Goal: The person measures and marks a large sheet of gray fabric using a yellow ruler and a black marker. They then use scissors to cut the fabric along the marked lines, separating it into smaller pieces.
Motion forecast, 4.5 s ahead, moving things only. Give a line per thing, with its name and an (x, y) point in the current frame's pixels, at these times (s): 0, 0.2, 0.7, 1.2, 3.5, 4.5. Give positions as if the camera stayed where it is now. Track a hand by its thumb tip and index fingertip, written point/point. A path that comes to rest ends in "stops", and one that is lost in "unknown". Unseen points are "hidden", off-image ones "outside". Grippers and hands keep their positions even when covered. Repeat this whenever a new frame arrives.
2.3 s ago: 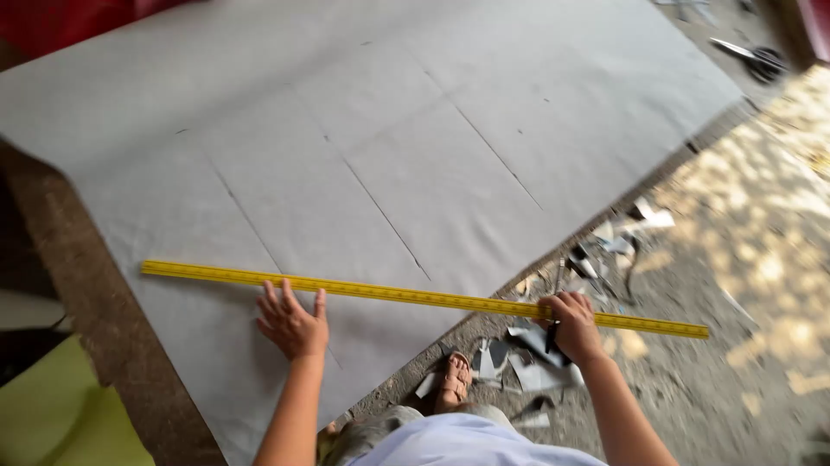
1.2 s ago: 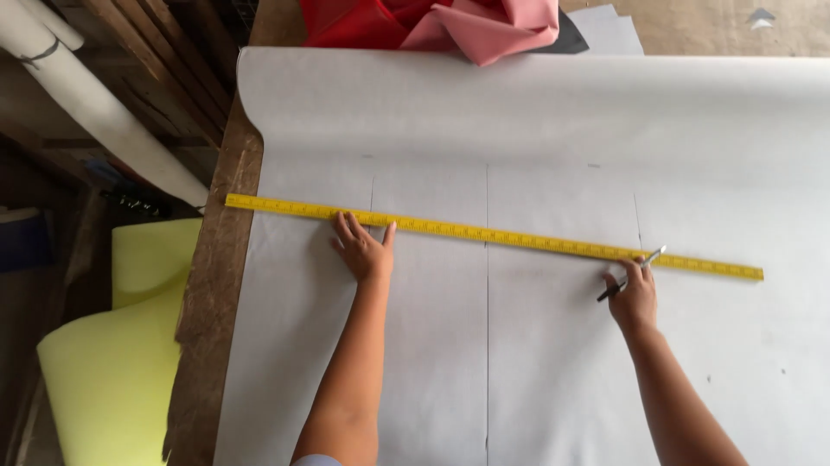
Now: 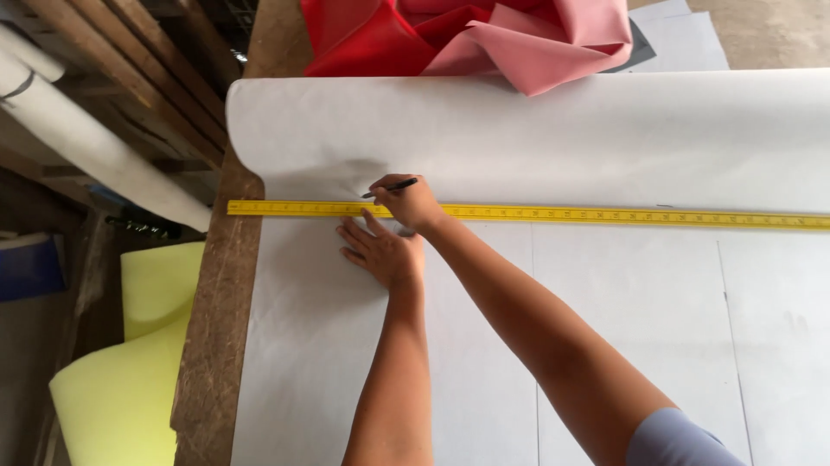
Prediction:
long yellow ruler: (538, 214) (542, 212) (515, 210) (478, 292) outside outside
black marker pen: (390, 189) (445, 189) (625, 201) (638, 281) outside outside
left hand: (413, 228)/(364, 213) (421, 219)/(361, 211) (420, 218)/(359, 211) (383, 342)/(340, 319) outside outside
right hand: (373, 193)/(368, 190) (431, 195)/(426, 193) (631, 209)/(625, 216) (634, 287)/(628, 261) outside outside

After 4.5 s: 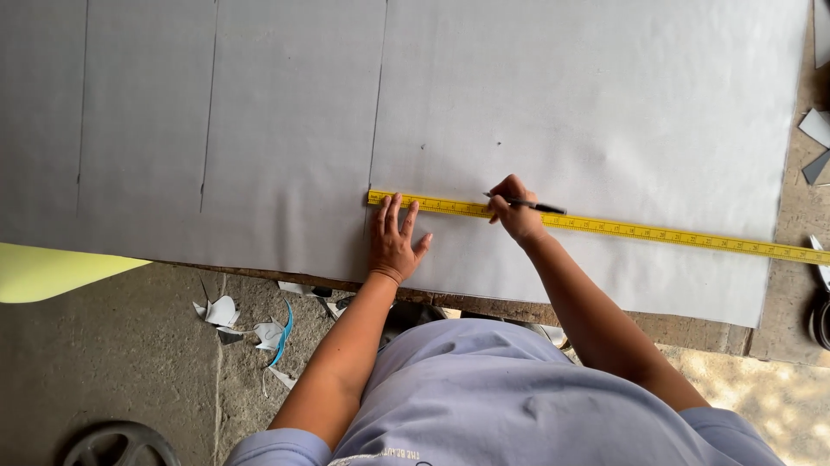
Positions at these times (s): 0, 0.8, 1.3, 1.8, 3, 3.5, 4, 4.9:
long yellow ruler: (635, 232) (650, 234) (657, 233) (655, 230) (773, 216) outside outside outside
black marker pen: (525, 203) (533, 190) (630, 205) (654, 206) (820, 270) outside outside outside
left hand: (431, 232)/(417, 200) (431, 232)/(418, 200) (431, 232)/(418, 200) (430, 232)/(418, 199) (506, 247)/(502, 215) (618, 267)/(634, 223) (625, 267)/(636, 219) (607, 266)/(620, 223)
right hand: (492, 199)/(490, 194) (503, 191)/(498, 193) (593, 204)/(588, 203) (617, 203)/(611, 204) (799, 235)/(793, 218) outside outside outside

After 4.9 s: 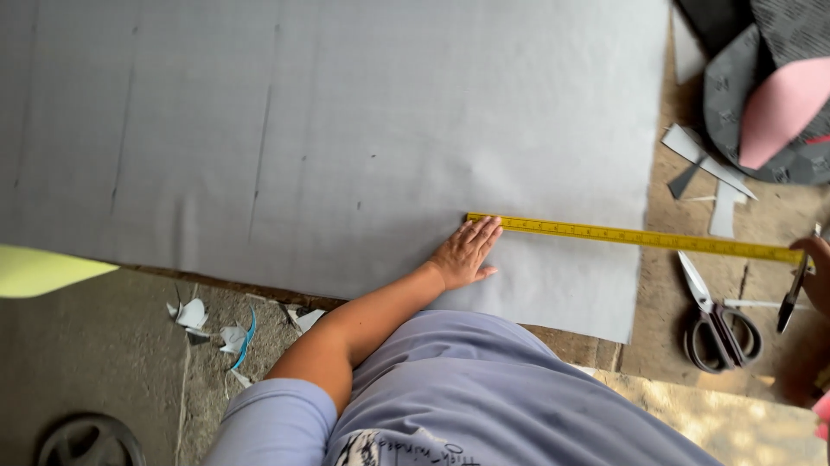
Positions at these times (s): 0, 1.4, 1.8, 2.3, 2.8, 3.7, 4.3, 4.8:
long yellow ruler: (707, 245) (513, 96) (505, 51) (499, 31) (520, 29) (531, 31) (547, 34) (721, 14)
black marker pen: (798, 282) (560, 126) (555, 84) (547, 29) (437, 22) (562, 25) (554, 29) (702, 42)
left hand: (494, 270)/(502, 228) (344, 100)/(327, 71) (342, 77)/(321, 44) (343, 74)/(321, 40) (342, 75)/(324, 42) (336, 74)/(318, 40) (337, 74)/(320, 39) (426, 77)/(417, 53)
right hand: (772, 246)/(771, 237) (568, 113)/(561, 98) (559, 71)/(551, 56) (530, 19)/(548, 13) (407, 26)/(407, 30) (527, 26)/(523, 31) (527, 22)/(524, 22) (698, 33)/(687, 16)

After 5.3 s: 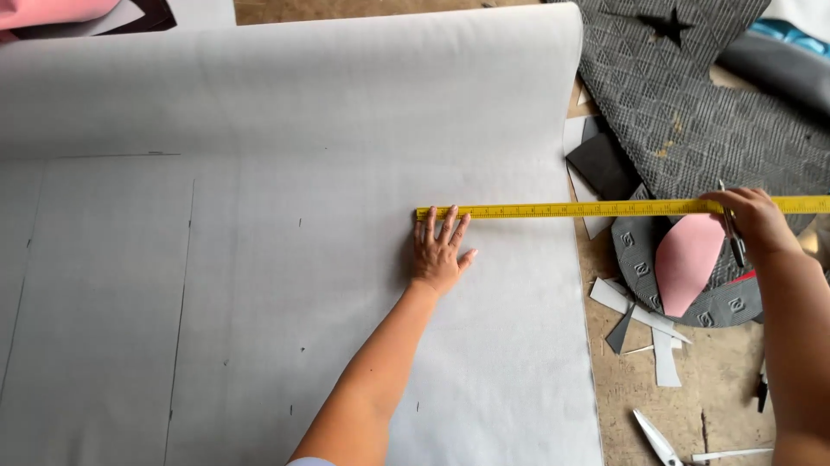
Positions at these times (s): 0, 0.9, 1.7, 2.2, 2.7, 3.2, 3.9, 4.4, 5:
long yellow ruler: (668, 207) (679, 203) (529, 396) (530, 444) (533, 437) (526, 376) (528, 355) (525, 373) (414, 394)
black marker pen: (731, 225) (742, 229) outside outside outside (636, 323) (538, 125) (595, 298) outside
left hand: (476, 250)/(468, 213) (473, 252)/(460, 214) (525, 387)/(528, 340) (527, 377)/(524, 331) (530, 370)/(527, 314) (530, 378)/(526, 320) (530, 378)/(529, 321) (527, 373)/(530, 332) (403, 361)/(404, 308)
right hand: (708, 210)/(698, 195) (714, 208)/(705, 195) outside outside outside (595, 297)/(599, 291) (517, 127)/(517, 134) (614, 268)/(598, 258) outside

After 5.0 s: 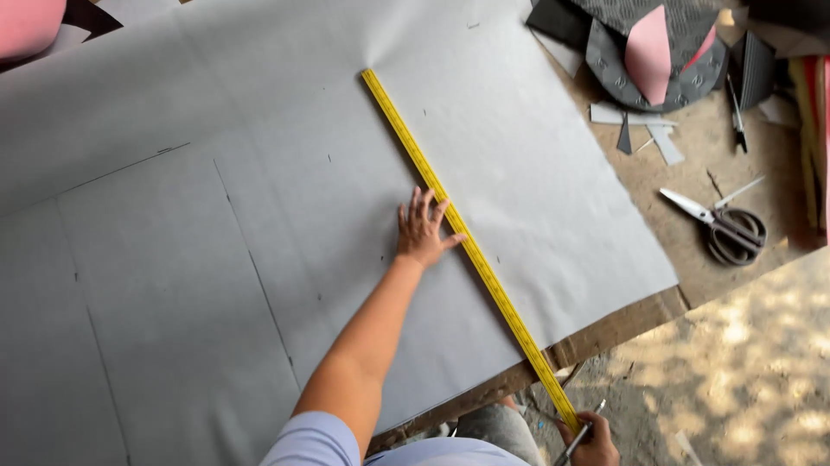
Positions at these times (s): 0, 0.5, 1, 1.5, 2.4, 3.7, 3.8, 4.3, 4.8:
long yellow ruler: (482, 268) (492, 280) (484, 254) (470, 227) (473, 226) (443, 301) (412, 319) (392, 324) (378, 300)
black marker pen: (580, 435) (564, 444) (602, 420) (470, 106) (502, 249) (532, 455) outside outside (524, 386)
left hand: (466, 235)/(446, 198) (465, 219)/(446, 177) (468, 219)/(446, 175) (467, 227)/(447, 176) (470, 225)/(447, 176) (417, 254)/(395, 209) (385, 269)/(364, 222) (364, 265)/(345, 219) (364, 270)/(346, 222)
right hand: (558, 419)/(581, 414) (546, 426)/(568, 421) (587, 390)/(590, 381) (446, 95)/(444, 94) (487, 240)/(490, 244) (506, 439)/(522, 446) (474, 458)/(489, 464) (444, 461)/(458, 463) (517, 367)/(528, 357)

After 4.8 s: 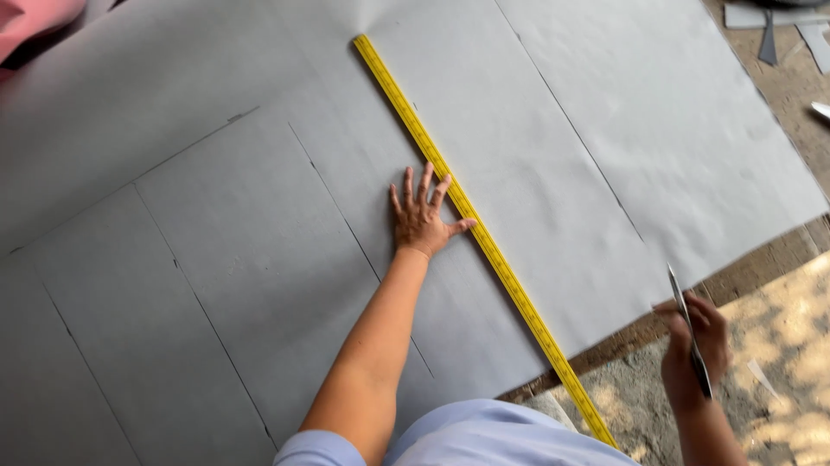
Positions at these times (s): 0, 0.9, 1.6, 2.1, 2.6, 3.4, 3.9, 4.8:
long yellow ruler: (493, 254) (479, 230) (480, 225) (492, 272) (670, 206) (720, 119) (704, 141) outside
black marker pen: (689, 331) (496, 208) (437, 118) (596, 412) (738, 320) (810, 178) (795, 188) (798, 227)
large gray fabric sheet: (337, 207) (337, 207) (337, 207) (337, 207) (337, 207) (363, 223) (372, 236) (330, 204)
left hand: (475, 223)/(448, 174) (477, 227)/(451, 177) (478, 219)/(450, 171) (481, 251)/(450, 206) (500, 378)/(490, 335) (375, 396)/(357, 437) (383, 439)/(366, 458) (369, 421)/(360, 460)
right hand: (677, 313)/(689, 301) (476, 199)/(485, 207) (428, 115)/(444, 132) (578, 405)/(581, 396) (717, 306)/(726, 312) (772, 177)/(798, 178) (775, 198)/(782, 186) (746, 221)/(748, 220)

